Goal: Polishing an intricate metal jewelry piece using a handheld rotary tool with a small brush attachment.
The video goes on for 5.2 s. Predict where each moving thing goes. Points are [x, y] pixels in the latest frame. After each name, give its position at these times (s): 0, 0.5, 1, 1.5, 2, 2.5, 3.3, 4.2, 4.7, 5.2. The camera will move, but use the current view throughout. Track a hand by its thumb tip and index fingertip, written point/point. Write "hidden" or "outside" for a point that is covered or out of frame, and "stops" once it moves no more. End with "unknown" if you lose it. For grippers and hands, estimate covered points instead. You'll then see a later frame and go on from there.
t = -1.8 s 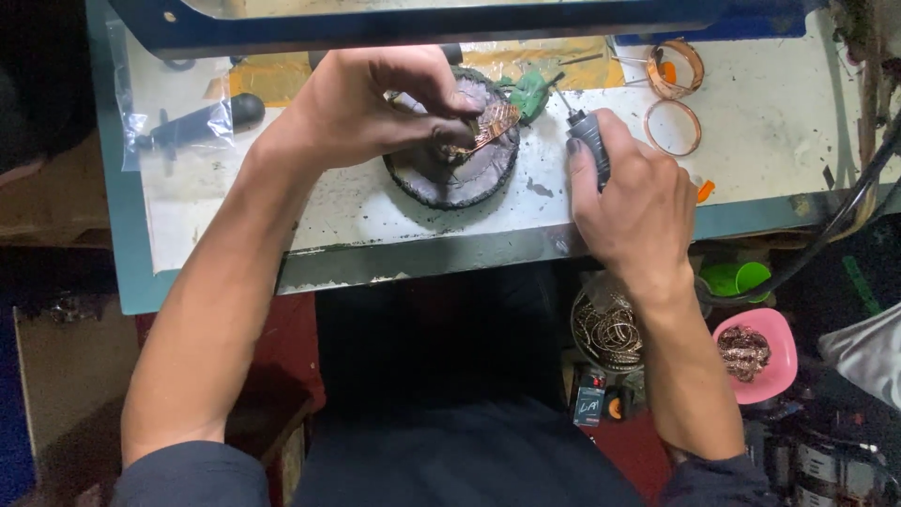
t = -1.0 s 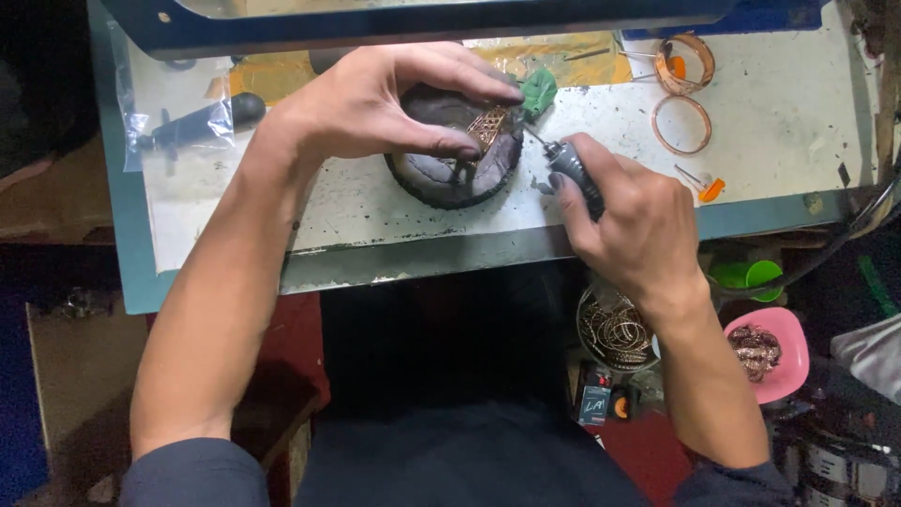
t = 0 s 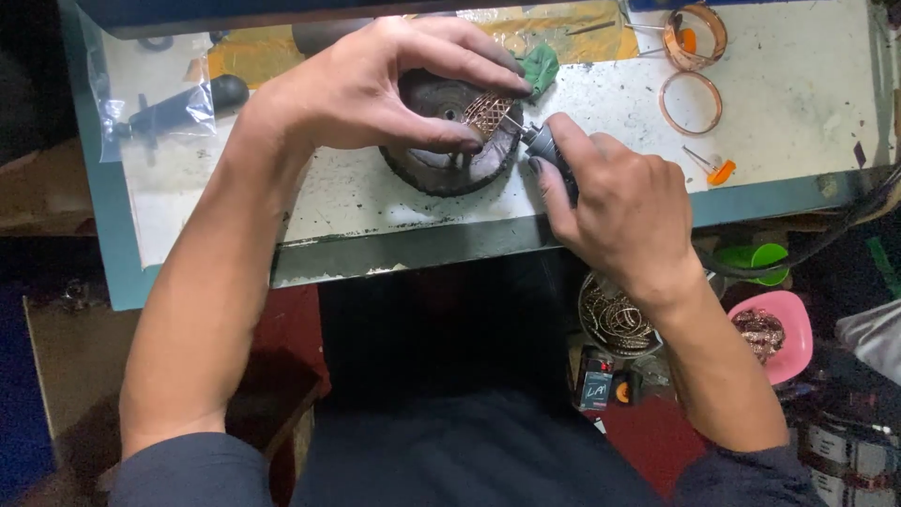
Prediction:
gold filigree bracelet: [486, 114] [484, 119] [480, 123] [477, 127] [475, 126] [467, 133] [458, 142] stops
grey handheld rotary tool: [546, 149] [543, 156] [542, 159] [539, 165] [530, 168] [536, 162] [525, 182] [526, 167] [520, 182] [528, 163]
left hand: [479, 145]/[525, 92] [475, 154]/[520, 97] [474, 158]/[515, 101] [470, 163]/[508, 107] [456, 167]/[508, 93] [445, 168]/[498, 103] [447, 179]/[492, 115] [456, 173]/[501, 102] [452, 185]/[500, 115] [453, 175]/[505, 109]
right hand: [541, 167]/[556, 127] [539, 177]/[550, 134] [540, 178]/[549, 138] [534, 183]/[543, 136] [525, 184]/[533, 139] [529, 183]/[543, 139] [524, 207]/[529, 158] [530, 185]/[542, 137] [519, 201]/[522, 159] [528, 183]/[544, 143]

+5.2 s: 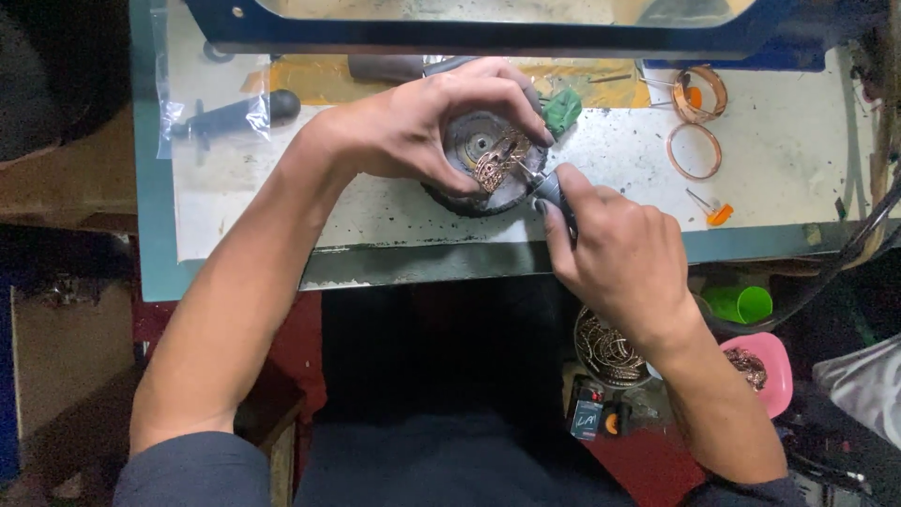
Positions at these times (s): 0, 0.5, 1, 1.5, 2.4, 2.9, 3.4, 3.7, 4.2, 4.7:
gold filigree bracelet: [496, 163] [502, 161] [514, 146] [514, 144] [510, 147] [501, 150] [494, 157] [494, 161] [494, 163] [518, 123]
grey handheld rotary tool: [550, 192] [545, 197] [546, 198] [542, 181] [539, 182] [549, 192] [537, 205] [545, 199] [539, 208] [616, 158]
left hand: [489, 197]/[543, 142] [493, 193]/[547, 138] [512, 181]/[551, 138] [507, 168]/[544, 126] [497, 174]/[536, 129] [497, 178]/[528, 133] [488, 190]/[521, 147] [489, 195]/[524, 149] [485, 196]/[522, 153] [509, 168]/[554, 79]
right hand: [549, 210]/[566, 175] [542, 218]/[562, 178] [544, 221]/[561, 180] [541, 202]/[556, 159] [539, 205]/[558, 168] [548, 208]/[565, 167] [536, 226]/[547, 181] [541, 218]/[554, 172] [538, 228]/[550, 187] [607, 171]/[621, 144]

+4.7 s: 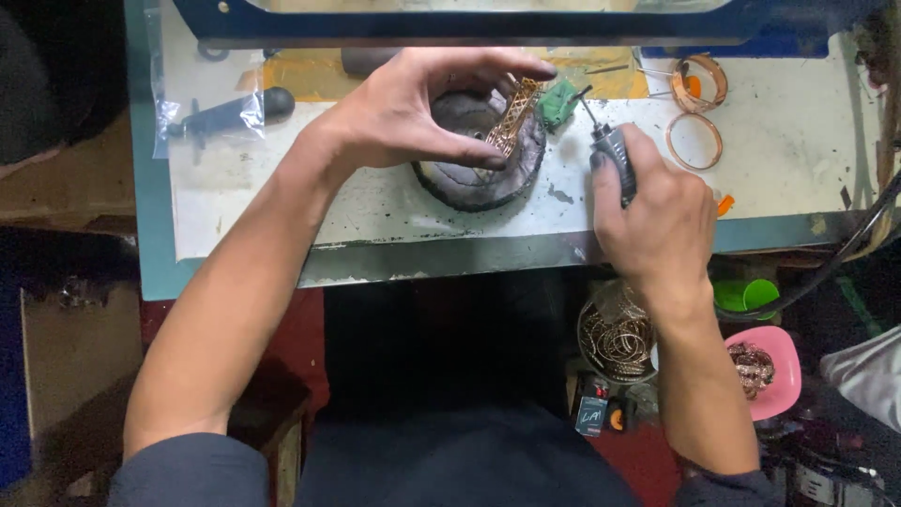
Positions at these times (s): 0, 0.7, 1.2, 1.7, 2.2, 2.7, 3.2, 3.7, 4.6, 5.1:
gold filigree bracelet: [512, 118] [501, 125] [529, 119] [522, 124] [522, 135] [514, 133] [510, 139] [508, 141] [511, 149] [514, 148]
grey handheld rotary tool: [614, 152] [588, 174] [556, 179] [552, 184] [543, 197] [549, 195] [552, 192] [544, 202] [542, 201] [546, 192]
left hand: [503, 163]/[547, 73] [509, 145]/[544, 95] [517, 159]/[549, 88] [519, 169]/[553, 94] [513, 182]/[548, 107] [494, 174]/[532, 116] [503, 189]/[531, 120] [496, 191]/[530, 121] [494, 190]/[536, 122] [493, 189]/[539, 122]
right hand: [605, 165]/[619, 138] [579, 184]/[588, 144] [556, 204]/[563, 156] [549, 208]/[558, 163] [544, 216]/[546, 180] [546, 219]/[559, 172] [546, 211]/[558, 175] [540, 220]/[547, 178] [537, 213]/[545, 180] [534, 204]/[551, 171]

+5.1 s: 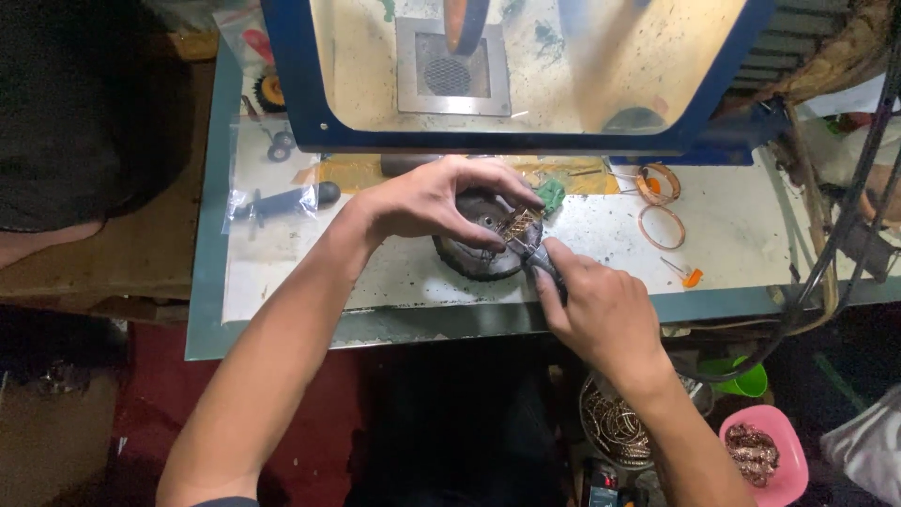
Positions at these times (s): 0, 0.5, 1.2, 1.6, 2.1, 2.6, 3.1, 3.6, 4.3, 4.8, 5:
gold filigree bracelet: [518, 224] [522, 221] [520, 216] [522, 211] [525, 209] [525, 204] [526, 205] [525, 207] [520, 212] [518, 218] [514, 216]
grey handheld rotary tool: [543, 262] [544, 261] [547, 265] [546, 257] [546, 253] [558, 250] [547, 256] [549, 263] [541, 259] [549, 270] [598, 245]
left hand: [502, 256]/[536, 205] [506, 254]/[538, 203] [508, 247]/[540, 196] [512, 243]/[542, 192] [513, 239]/[543, 189] [520, 228]/[543, 179] [522, 226]/[542, 178] [518, 232]/[545, 183] [508, 243]/[543, 189] [499, 245]/[535, 189] [499, 245]/[522, 194]
right hand: [534, 271]/[546, 246] [536, 273]/[546, 244] [541, 279]/[551, 248] [541, 275]/[553, 243] [542, 271]/[552, 239] [552, 262]/[560, 236] [542, 270]/[551, 240] [545, 278]/[556, 247] [537, 272]/[546, 248] [547, 280]/[552, 253] [584, 255]/[596, 229]

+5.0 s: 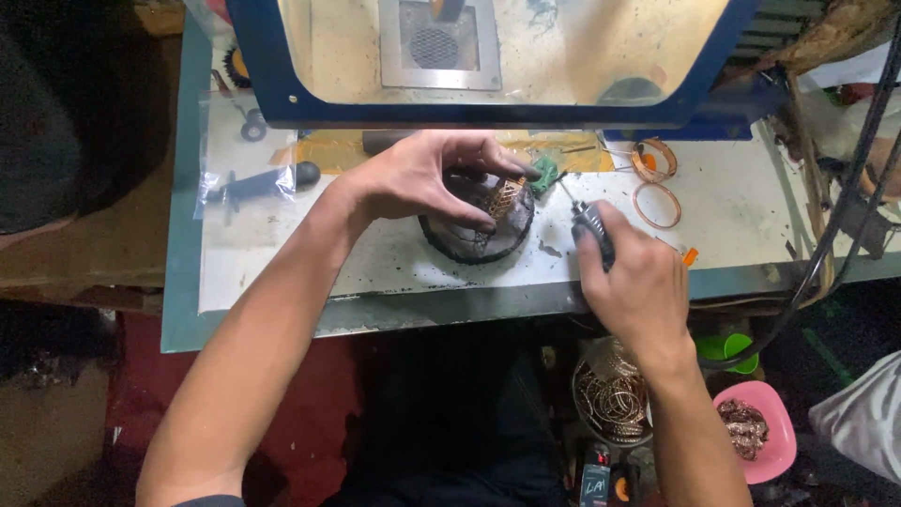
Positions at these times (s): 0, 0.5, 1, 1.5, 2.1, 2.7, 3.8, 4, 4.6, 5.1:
gold filigree bracelet: [504, 199] [494, 213] [506, 208] [506, 219] [511, 219] stops
grey handheld rotary tool: [593, 228] [585, 218] [589, 243] [540, 259] [549, 250] [550, 251] [552, 254] [554, 259] [589, 209] [589, 211]
left hand: [489, 230]/[513, 175] [485, 212]/[483, 188] [496, 240]/[521, 190] [502, 234]/[526, 200] [504, 219]/[532, 196] [504, 220]/[534, 199] [500, 208]/[537, 202] [500, 211]/[537, 202] [504, 222]/[532, 194] [504, 222]/[532, 194]
right hand: [578, 239]/[591, 211] [580, 225]/[592, 203] [575, 247]/[589, 224] [538, 276]/[542, 248] [548, 258]/[542, 239] [549, 259]/[539, 238] [550, 270]/[545, 231] [551, 276]/[551, 238] [586, 223]/[592, 186] [586, 227]/[591, 193]

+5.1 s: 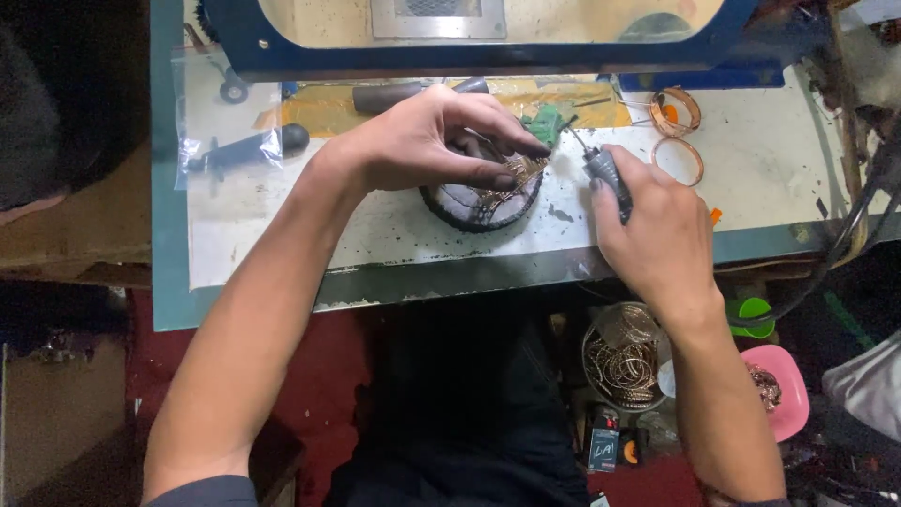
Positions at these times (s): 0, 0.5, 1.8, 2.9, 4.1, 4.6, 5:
gold filigree bracelet: [518, 173] [518, 178] [524, 179] [526, 173] [530, 147] [519, 176] [515, 180]
grey handheld rotary tool: [605, 170] [566, 224] [563, 226] [555, 222] [558, 212] [560, 212] [568, 202]
left hand: [512, 184]/[543, 151] [510, 167]/[548, 154] [520, 177]/[556, 162] [529, 180]/[563, 160] [547, 155]/[543, 134] [551, 150]/[565, 139] [542, 149]/[563, 140]
right hand: [601, 187]/[607, 150] [559, 239]/[566, 207] [561, 246]/[568, 210] [555, 242]/[561, 205] [558, 233]/[561, 190] [559, 229]/[561, 191] [566, 217]/[571, 182]

